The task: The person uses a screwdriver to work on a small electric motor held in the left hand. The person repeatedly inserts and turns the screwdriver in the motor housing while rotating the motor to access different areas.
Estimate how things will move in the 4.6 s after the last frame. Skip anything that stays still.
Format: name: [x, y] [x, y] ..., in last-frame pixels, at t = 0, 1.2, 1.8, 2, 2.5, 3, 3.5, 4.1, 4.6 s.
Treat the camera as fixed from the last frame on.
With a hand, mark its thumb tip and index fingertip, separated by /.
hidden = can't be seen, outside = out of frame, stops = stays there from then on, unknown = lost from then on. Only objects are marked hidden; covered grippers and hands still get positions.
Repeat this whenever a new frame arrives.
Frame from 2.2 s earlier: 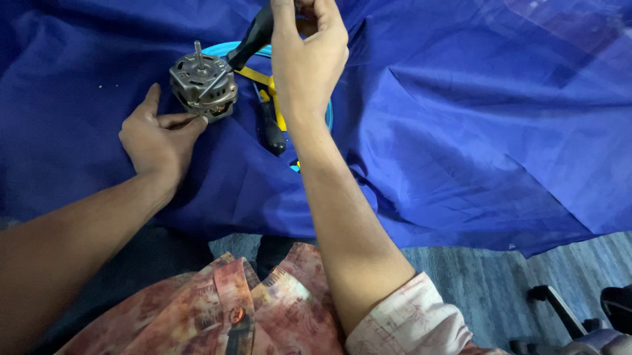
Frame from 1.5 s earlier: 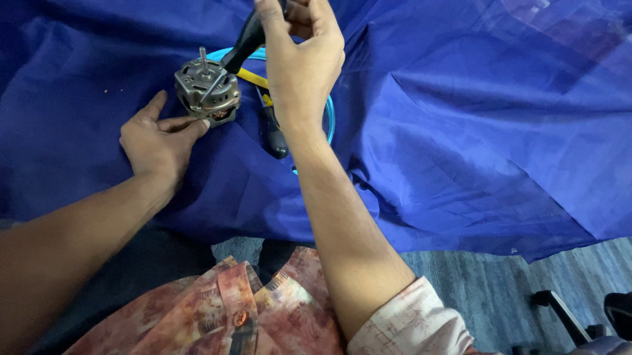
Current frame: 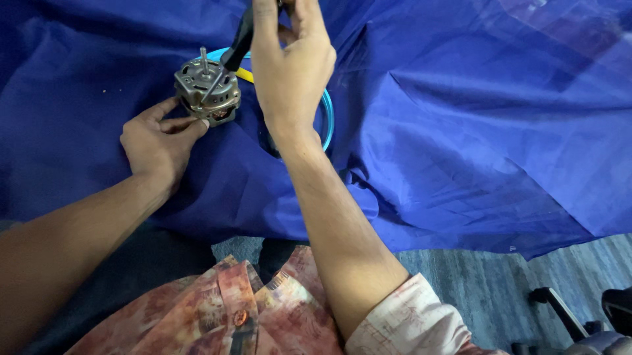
black-handled screwdriver: [236, 53] [237, 53] [238, 54] [237, 52] [229, 51] [228, 53] [230, 57] [222, 52] [223, 54]
right hand: outside outside outside outside outside outside outside/[257, 4] outside outside

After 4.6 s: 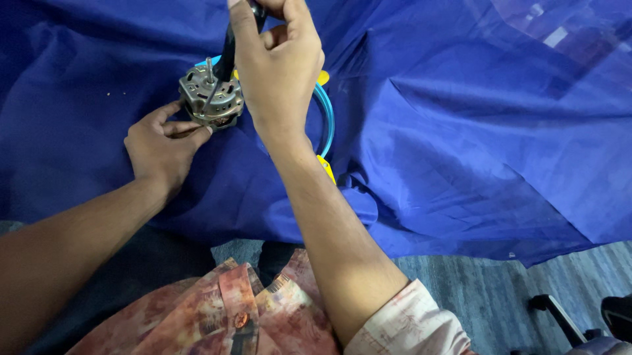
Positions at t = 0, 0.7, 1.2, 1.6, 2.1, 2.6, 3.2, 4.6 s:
right hand: outside/[250, 3] outside outside/[256, 1] outside/[262, 7] outside/[257, 6] outside outside/[250, 3] outside/[253, 19]

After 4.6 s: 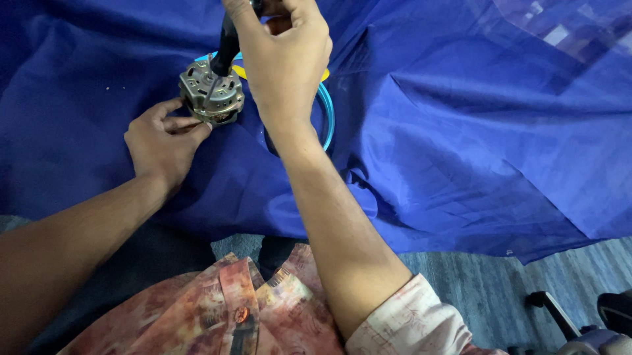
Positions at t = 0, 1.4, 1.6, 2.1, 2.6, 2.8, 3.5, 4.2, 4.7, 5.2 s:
left hand: [206, 126]/[178, 101] [203, 123]/[178, 97] [202, 123]/[178, 97] [200, 122]/[175, 96] [202, 124]/[180, 100] [201, 123]/[176, 98] [200, 118]/[179, 98] [201, 121]/[179, 100] [197, 118]/[172, 103] [195, 116]/[169, 103]
right hand: outside/[252, 9] outside outside outside outside outside/[261, 2] outside outside outside outside

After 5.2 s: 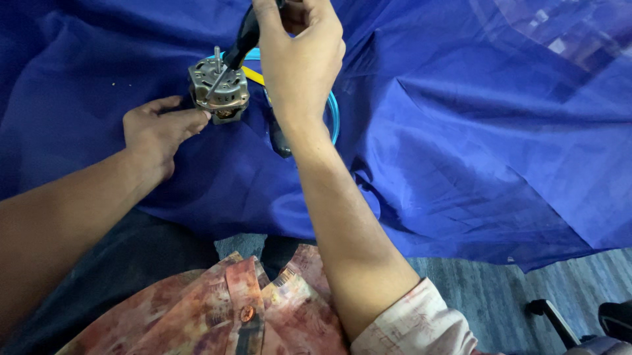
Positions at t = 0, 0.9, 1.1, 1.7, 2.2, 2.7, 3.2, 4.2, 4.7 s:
black-handled screwdriver: [240, 48] [241, 47] [242, 47] [241, 48] [242, 49] [242, 50] [226, 98] [213, 115] [248, 56]
left hand: [204, 117]/[179, 103] [196, 114]/[191, 107] [192, 113]/[185, 99] [187, 112]/[189, 105] [186, 112]/[195, 111] [184, 110]/[194, 110] [192, 118]/[196, 110] [171, 109]/[164, 98] [184, 104]/[181, 108]
right hand: outside outside/[279, 11] outside outside outside outside [256, 58]/[247, 31] [228, 121]/[234, 122] [257, 20]/[274, 16]

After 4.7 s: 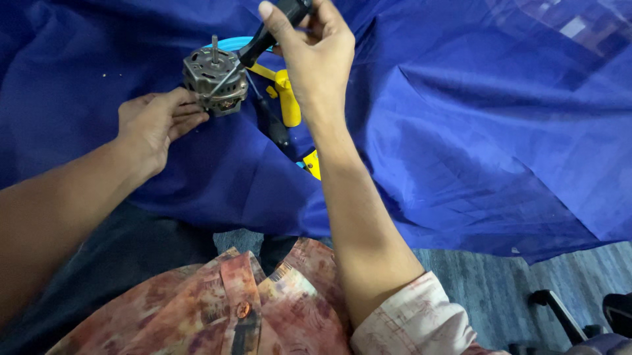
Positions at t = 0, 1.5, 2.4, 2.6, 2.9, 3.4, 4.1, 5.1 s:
black-handled screwdriver: [258, 45] [248, 47] [251, 47] [248, 46] [252, 46] [249, 49] [251, 52] [246, 53]
left hand: [192, 95]/[189, 99] [211, 106]/[198, 95] [208, 104]/[204, 96] [209, 104]/[205, 95] [210, 106]/[205, 95] stops
right hand: [267, 9]/[283, 5] outside/[284, 2] outside/[286, 3] outside/[287, 1] outside outside outside/[291, 10] [270, 5]/[273, 33]

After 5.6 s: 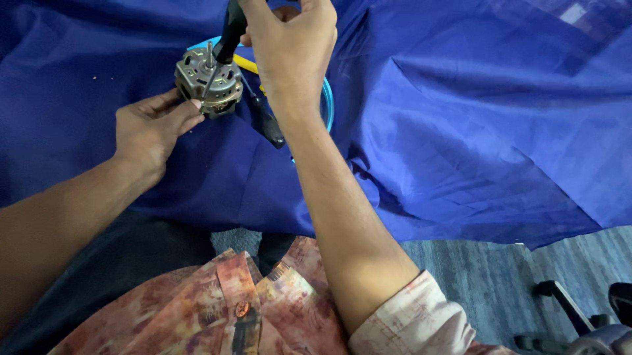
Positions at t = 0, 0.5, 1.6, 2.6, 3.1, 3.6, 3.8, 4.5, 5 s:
black-handled screwdriver: [228, 42] [239, 42] [230, 43] [207, 20] [223, 31] [220, 28] [224, 32] stops
left hand: [197, 106]/[191, 93] [197, 106]/[192, 95] [198, 110]/[193, 100] [193, 105]/[189, 97] [194, 108]/[187, 102] [190, 105]/[182, 100] stops
right hand: outside/[258, 0] outside outside outside outside outside outside outside outside

